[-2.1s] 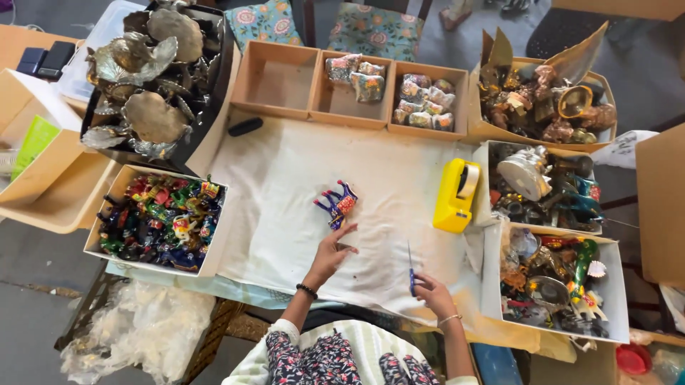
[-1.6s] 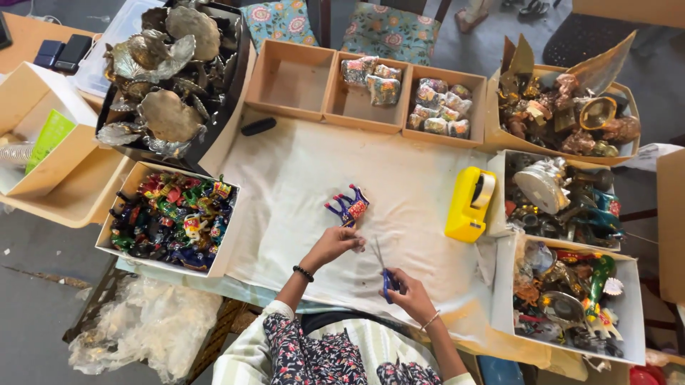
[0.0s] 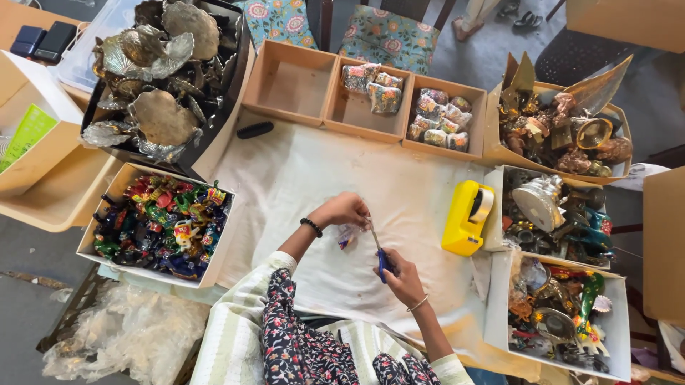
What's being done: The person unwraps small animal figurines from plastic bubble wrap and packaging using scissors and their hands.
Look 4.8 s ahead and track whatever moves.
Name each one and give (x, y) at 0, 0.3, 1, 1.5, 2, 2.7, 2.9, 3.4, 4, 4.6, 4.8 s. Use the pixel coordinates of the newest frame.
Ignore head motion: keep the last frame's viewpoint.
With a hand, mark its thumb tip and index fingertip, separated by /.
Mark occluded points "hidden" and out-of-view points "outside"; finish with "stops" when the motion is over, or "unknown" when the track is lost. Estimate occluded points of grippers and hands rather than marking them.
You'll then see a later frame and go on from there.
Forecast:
blue-handled scissors: (380, 252) (384, 252) (382, 254) (382, 255) (408, 243) (413, 234) (411, 232) (432, 244) (421, 243) (418, 242) (414, 243)
small piece of clear bubble wrap: (356, 228) (357, 227) (358, 233) (359, 235) (373, 229) (382, 236) (386, 239) (386, 237) (384, 238) stops
left hand: (366, 227)/(367, 224) (364, 231)/(366, 224) (368, 233)/(365, 232) (373, 236)/(368, 237) (376, 239)/(374, 241) (379, 242)/(380, 217) (373, 246)/(381, 241) (375, 241)/(376, 234) (379, 245)/(380, 238) (381, 243)/(382, 239) (378, 238)/(379, 234)
right hand: (383, 270)/(380, 256) (387, 271)/(383, 254) (379, 270)/(379, 260) (382, 270)/(379, 259) (401, 254)/(397, 247) (389, 240)/(399, 233) (390, 240)/(398, 233) (393, 249)/(411, 236) (390, 246)/(406, 238) (387, 245)/(403, 238) (384, 247)/(398, 239)

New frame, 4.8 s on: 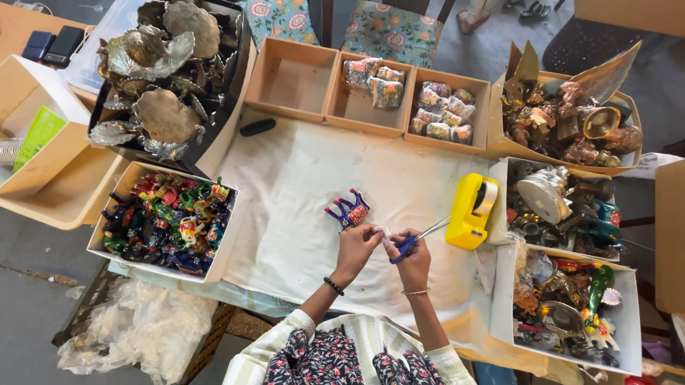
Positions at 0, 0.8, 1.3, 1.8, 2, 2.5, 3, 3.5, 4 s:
blue-handled scissors: (417, 237) (419, 235) (404, 251) (399, 257) (404, 255) (439, 261) (436, 270) (453, 267) (453, 267)
small piece of clear bubble wrap: (383, 234) (370, 238) (375, 239) (376, 240) (377, 239) (370, 236) (371, 234) (388, 239) (385, 236)
right hand: (387, 242)/(402, 234) (393, 249)/(403, 229) (379, 265)/(390, 251) (380, 264)/(391, 255) (382, 261)/(392, 261) (427, 276)/(444, 272) (433, 273)/(440, 273) (390, 250)/(408, 228) (395, 252)/(391, 238)

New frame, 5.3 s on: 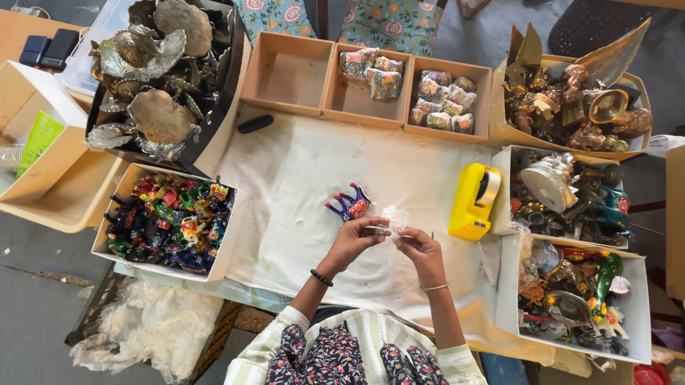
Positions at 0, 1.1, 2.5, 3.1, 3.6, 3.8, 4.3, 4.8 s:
blue painted animal figurine: (352, 204) (371, 221) (381, 243) (386, 250) (383, 251) (379, 247) (384, 252) (393, 244)
small piece of clear bubble wrap: (393, 221) (399, 228) (387, 238) (385, 240) (386, 241) (378, 241) (386, 240) (389, 241)
left hand: (383, 239)/(388, 223) (361, 233)/(373, 205) (386, 254)/(386, 224) (374, 229)/(394, 242) (376, 229)/(390, 238) (375, 232)/(389, 237) (381, 229)/(389, 235) (385, 225)/(387, 231)
right hand: (400, 242)/(405, 229) (402, 246)/(403, 234) (393, 249)/(399, 226) (390, 253)/(395, 227) (387, 255)/(396, 227) (391, 253)/(396, 227) (397, 244)/(391, 234) (410, 245)/(403, 227)

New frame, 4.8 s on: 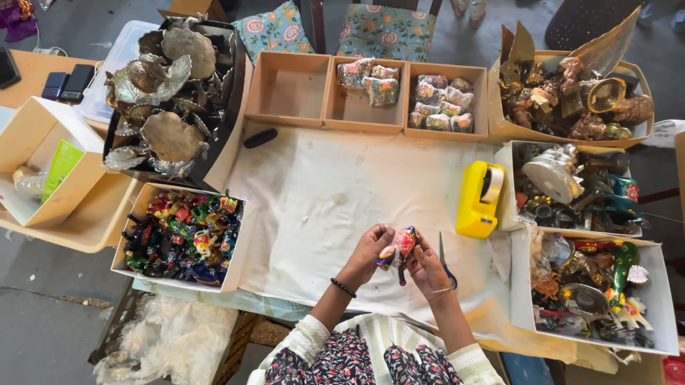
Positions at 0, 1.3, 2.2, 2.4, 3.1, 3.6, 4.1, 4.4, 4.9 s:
blue painted animal figurine: (400, 247) (418, 234) (422, 241) (420, 241) (440, 230) (411, 228) (396, 242) (397, 244) (390, 236)
small piece of clear bubble wrap: (396, 244) (412, 216) (421, 238) (415, 237) (440, 221) (404, 222) (403, 244) (402, 250) (388, 238)
left hand: (391, 229)/(394, 235) (396, 245)/(382, 230) (396, 230)/(387, 209) (411, 229)/(400, 208) (429, 261)/(428, 237) (416, 233)/(414, 218) (394, 259)/(399, 209) (392, 264)/(400, 211) (384, 255)/(398, 223)
right hand: (418, 247)/(410, 230) (433, 246)/(440, 242) (431, 256)/(441, 238) (426, 258)/(439, 250) (437, 253)/(445, 261) (418, 264)/(413, 257) (424, 246)/(426, 247) (421, 250)/(424, 256) (429, 252)/(418, 240)

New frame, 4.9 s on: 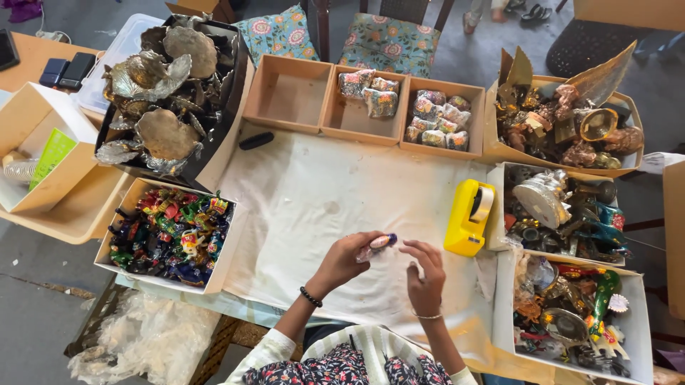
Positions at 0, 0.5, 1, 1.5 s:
blue painted animal figurine: (376, 247) (368, 243) (360, 249) (361, 249)
small piece of clear bubble wrap: (374, 249) (364, 246) (358, 251) (358, 251)
left hand: (368, 265)/(385, 235) (359, 257)/(366, 231) (357, 269)/(358, 238) (353, 255)/(355, 243)
right hand: (413, 265)/(403, 253) (379, 261)/(375, 242) (365, 257)/(361, 262) (364, 257)/(363, 260)

